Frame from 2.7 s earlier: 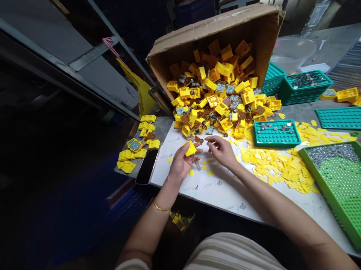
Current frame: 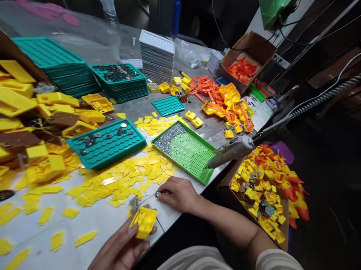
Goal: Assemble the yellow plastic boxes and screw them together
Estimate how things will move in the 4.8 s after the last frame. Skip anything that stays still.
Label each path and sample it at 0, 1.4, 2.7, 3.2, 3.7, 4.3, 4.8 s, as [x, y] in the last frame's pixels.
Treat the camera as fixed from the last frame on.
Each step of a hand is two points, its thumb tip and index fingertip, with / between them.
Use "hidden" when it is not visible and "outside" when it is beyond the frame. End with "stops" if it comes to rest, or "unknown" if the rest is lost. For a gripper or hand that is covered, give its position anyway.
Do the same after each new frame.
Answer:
yellow plastic box: [144, 222] [131, 239] [128, 247] [131, 244] [125, 230] [123, 241] [123, 242]
small circuit board: [134, 204] [135, 211] [138, 212] [136, 222] [118, 258] [127, 265] [127, 264]
left hand: [144, 225]/[139, 205] [124, 220]/[141, 217] [142, 238]/[144, 225] [140, 230]/[143, 220] [118, 239]/[130, 209] [129, 238]/[131, 219] [127, 245]/[134, 218]
right hand: [156, 197]/[157, 192] [143, 237]/[141, 235] [132, 225]/[135, 208] [136, 220]/[140, 219] [133, 249]/[122, 256] [142, 261]/outside [141, 255]/[131, 264]

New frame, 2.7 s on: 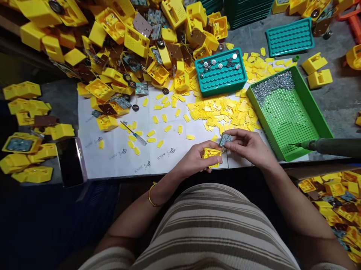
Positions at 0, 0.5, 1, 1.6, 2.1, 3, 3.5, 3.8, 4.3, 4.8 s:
yellow plastic box: [212, 157] [211, 156] [212, 146] [213, 151] [214, 151] [212, 156] [211, 155] [212, 155] [209, 149] [210, 147]
small circuit board: [225, 140] [225, 146] [211, 158] [214, 166] [217, 166] [223, 169] [215, 171] [217, 162] [213, 163] [219, 155]
left hand: [223, 159]/[222, 151] [220, 152]/[221, 148] [210, 147]/[217, 135] [219, 153]/[219, 142] [217, 156]/[222, 142] [218, 156]/[220, 146] [215, 157]/[220, 138] [213, 157]/[220, 140] [212, 155]/[215, 138] [215, 155]/[213, 134]
right hand: [223, 145]/[221, 136] [227, 144]/[226, 145] [219, 161]/[214, 159] [223, 172]/[213, 170] [226, 169]/[220, 168] [230, 174]/[224, 174] [227, 174]/[216, 172] [224, 163]/[218, 160] [223, 162]/[217, 162] [222, 167]/[221, 162]

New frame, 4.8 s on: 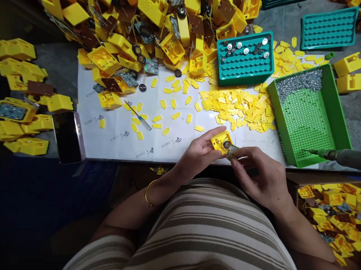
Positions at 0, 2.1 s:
yellow plastic box: [222, 143] [238, 137]
small circuit board: [232, 152] [239, 138]
left hand: [228, 151]/[226, 128] [243, 139]/[243, 127]

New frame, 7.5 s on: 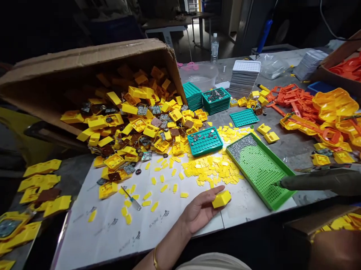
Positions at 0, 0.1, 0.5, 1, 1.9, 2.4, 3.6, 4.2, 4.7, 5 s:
yellow plastic box: [222, 199] [223, 201] [207, 202] [203, 200] [192, 190] [190, 188] [197, 177] [197, 182] [192, 178] [190, 175]
left hand: [217, 197]/[224, 188] [219, 204]/[224, 190] [204, 210]/[208, 189] [200, 208]/[205, 188] [192, 194]/[195, 180] [190, 193]/[192, 178] [200, 178]/[194, 174] [200, 183]/[194, 177] [191, 177]/[191, 170] [188, 175]/[188, 168]

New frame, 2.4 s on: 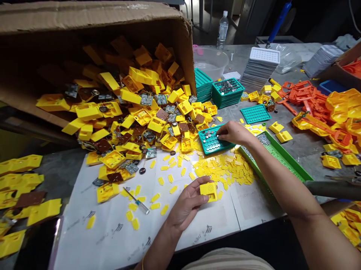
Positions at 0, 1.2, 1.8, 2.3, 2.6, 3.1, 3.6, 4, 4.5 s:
yellow plastic box: [209, 192] [214, 179] [217, 185] [209, 180] [206, 177] [207, 179] [209, 185] [215, 190] [213, 187]
left hand: [210, 199]/[209, 181] [221, 183]/[210, 175] [222, 189]/[211, 180] [209, 180]/[206, 171] [205, 177]/[203, 169] [211, 179]/[210, 171] [216, 187]/[212, 176] [221, 193]/[218, 181] [214, 188]/[213, 180]
right hand: [220, 137]/[216, 138] [223, 179]/[222, 178] [223, 184]/[224, 182] [214, 131]/[211, 131] [214, 140]/[212, 140] [214, 177]/[212, 177] [217, 184]/[216, 186] [218, 193]/[214, 181] [220, 195]/[215, 180]

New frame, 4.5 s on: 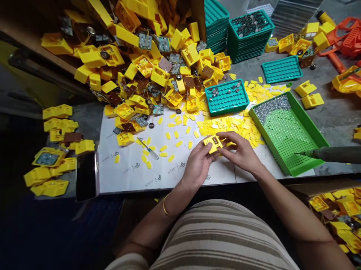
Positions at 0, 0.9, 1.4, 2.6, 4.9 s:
yellow plastic box: [213, 143] [205, 151] [226, 155] [244, 163] [257, 163]
yellow battery cover: hidden [229, 169] [240, 157] [248, 162] [258, 161]
electric screwdriver: [338, 154] [338, 154] [338, 154] [338, 154] outside
left hand: [213, 143]/[214, 138] [208, 151]/[206, 142] [224, 153]/[224, 146] [245, 159]/[246, 156] [262, 160]/[262, 159]
right hand: [219, 150]/[216, 137] [230, 183]/[225, 172] [244, 158]/[243, 156] outside [345, 168]/[331, 151]

